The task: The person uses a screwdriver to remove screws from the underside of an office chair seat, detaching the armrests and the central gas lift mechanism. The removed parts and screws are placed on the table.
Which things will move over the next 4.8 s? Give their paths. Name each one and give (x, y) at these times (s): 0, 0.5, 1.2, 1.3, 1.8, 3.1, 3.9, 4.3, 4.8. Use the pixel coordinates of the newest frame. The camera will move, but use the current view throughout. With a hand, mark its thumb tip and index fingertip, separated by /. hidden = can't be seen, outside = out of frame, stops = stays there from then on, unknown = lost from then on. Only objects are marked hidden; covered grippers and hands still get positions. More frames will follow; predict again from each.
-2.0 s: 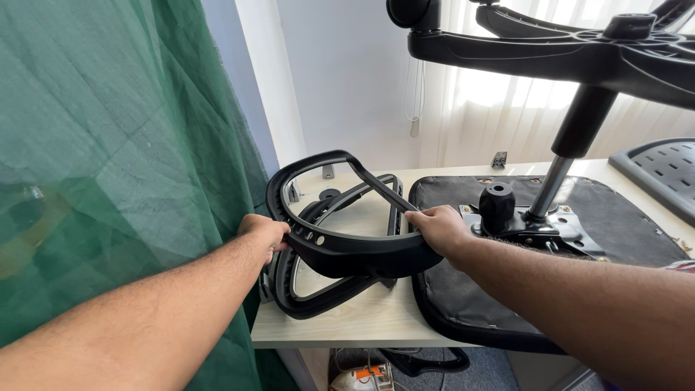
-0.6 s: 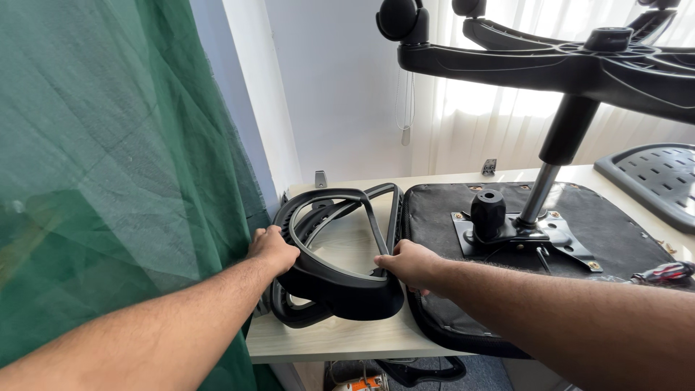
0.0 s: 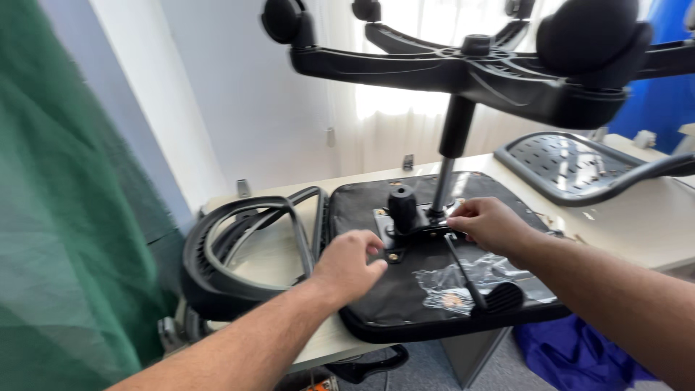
clear plastic film: (472, 285) (491, 272) (497, 280) (493, 281) (505, 291) stops
left hand: (382, 265)/(377, 248) (425, 285)/(412, 266) (427, 287)/(423, 284) (424, 285)/(423, 287) (431, 310)/(427, 307) (405, 298)/(407, 299) (404, 300)/(396, 297) (425, 316)/(403, 295) (413, 302)/(383, 279)
right hand: (448, 225)/(448, 228) (524, 248)/(518, 243) (515, 275)/(515, 261) (512, 276)/(514, 269) (520, 279)/(527, 283) (566, 281)/(553, 264) (562, 287)/(543, 267) (530, 290)/(499, 276) (511, 267)/(491, 249)

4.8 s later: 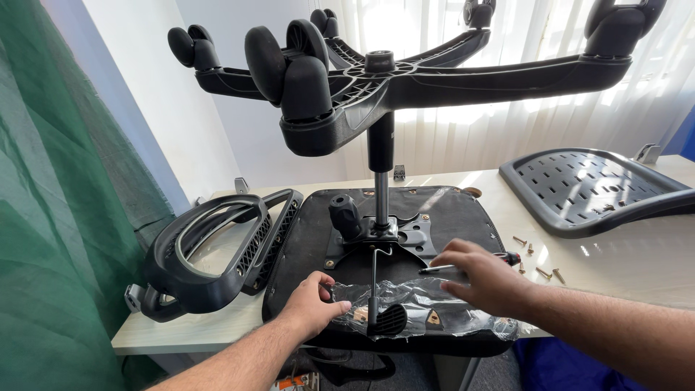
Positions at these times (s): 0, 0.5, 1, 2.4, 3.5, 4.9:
clear plastic film: (420, 307) (420, 303) (446, 249) stops
red and black screwdriver: (494, 260) (468, 262) (423, 270) (461, 332) (487, 256) (509, 244)
left hand: (347, 308)/(330, 283) (341, 301)/(326, 281) (317, 309)/(295, 278) (317, 309)/(293, 277) (368, 311)/(326, 289) (399, 317)/(365, 272)
right hand: (441, 288)/(430, 268) (471, 270)/(467, 260) (412, 279)/(416, 279) (466, 356)/(432, 302) (494, 281)/(458, 236) (484, 236)/(501, 253)

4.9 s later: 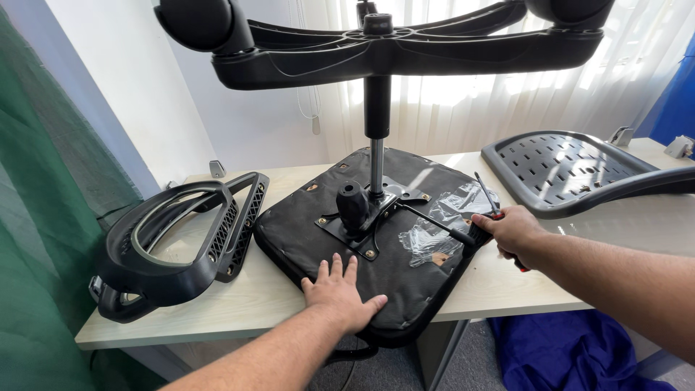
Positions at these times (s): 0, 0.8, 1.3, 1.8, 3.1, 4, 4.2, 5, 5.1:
black office chair seat with wheeled base: (375, 219) (370, 226) (370, 223) (370, 225) (364, 220) (354, 213) stops
red and black screwdriver: (502, 223) (460, 243) (451, 254) (458, 237) (455, 263) (367, 221) (351, 215) (340, 212) (340, 211)
left hand: (386, 300)/(351, 256) (321, 262)/(303, 231) (322, 265)/(304, 235) (345, 288)/(314, 255) (338, 275)/(321, 238) (340, 272)/(322, 230) stops
right hand: (472, 218)/(488, 235) (437, 255)/(454, 241) (434, 285)/(441, 248) (451, 267)/(452, 230) (456, 279)/(456, 263) (358, 207)/(372, 204) (341, 196)/(354, 195) (332, 196)/(342, 193) (332, 195)/(342, 193)

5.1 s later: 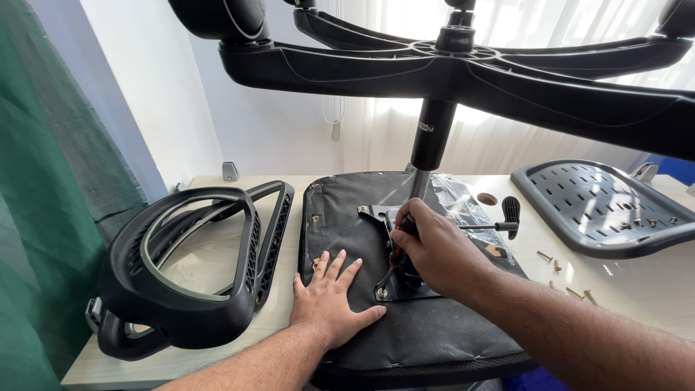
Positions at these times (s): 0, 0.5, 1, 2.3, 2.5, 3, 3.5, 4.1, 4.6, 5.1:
right hand: (391, 232)/(400, 229) (387, 240)/(396, 236) (383, 225)/(390, 228) (384, 234)/(403, 250) (399, 236)/(409, 247) (399, 243)/(410, 247) (404, 246)/(408, 246) (402, 249)/(407, 250) (383, 230)/(413, 243) (382, 239)/(402, 239)

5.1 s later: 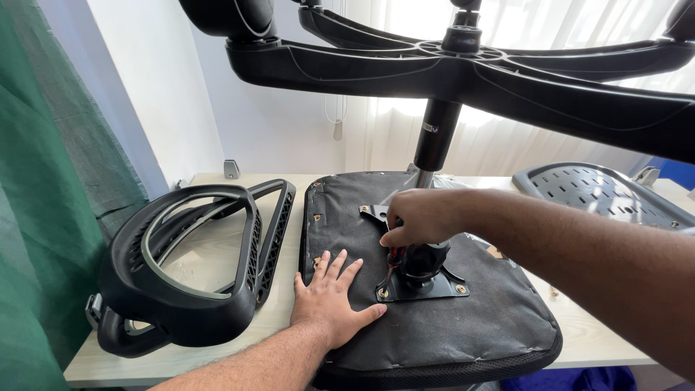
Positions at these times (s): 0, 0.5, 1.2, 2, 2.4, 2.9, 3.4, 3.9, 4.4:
red and black screwdriver: (394, 251) (399, 252) (379, 249) (394, 258) (387, 239) (389, 253) (394, 253) (394, 254) (385, 238)
left hand: (385, 313)/(357, 262) (384, 313)/(356, 261) (382, 310)/(354, 259) (372, 300)/(353, 260) (365, 294)/(354, 260) (361, 292)/(351, 261) stops
right hand: (383, 243)/(403, 243) (400, 191)/(404, 222) (358, 200)/(381, 219) (393, 203)/(408, 226) (381, 192)/(386, 210) (375, 250)/(398, 242) (385, 244)/(411, 243) (388, 239)/(403, 234) (370, 220)/(389, 226)

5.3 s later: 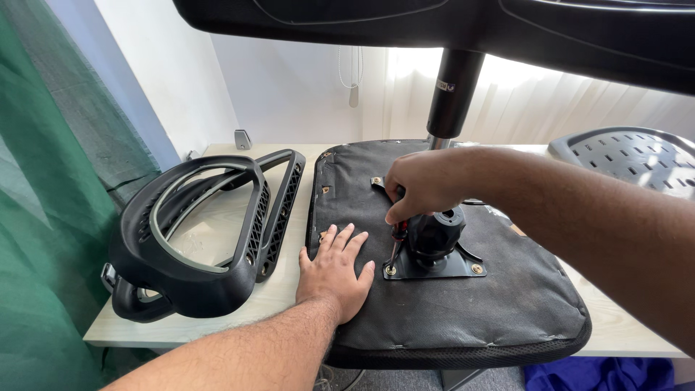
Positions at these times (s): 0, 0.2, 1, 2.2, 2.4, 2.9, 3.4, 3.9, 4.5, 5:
right hand: (389, 221)/(416, 215) (388, 207)/(418, 211) (393, 229)/(412, 216) (394, 222)/(414, 209) (403, 228)/(413, 212) (384, 205)/(425, 215) (397, 229)/(395, 213) (381, 220)/(375, 209) (389, 179)/(391, 178) (417, 164)/(399, 177)

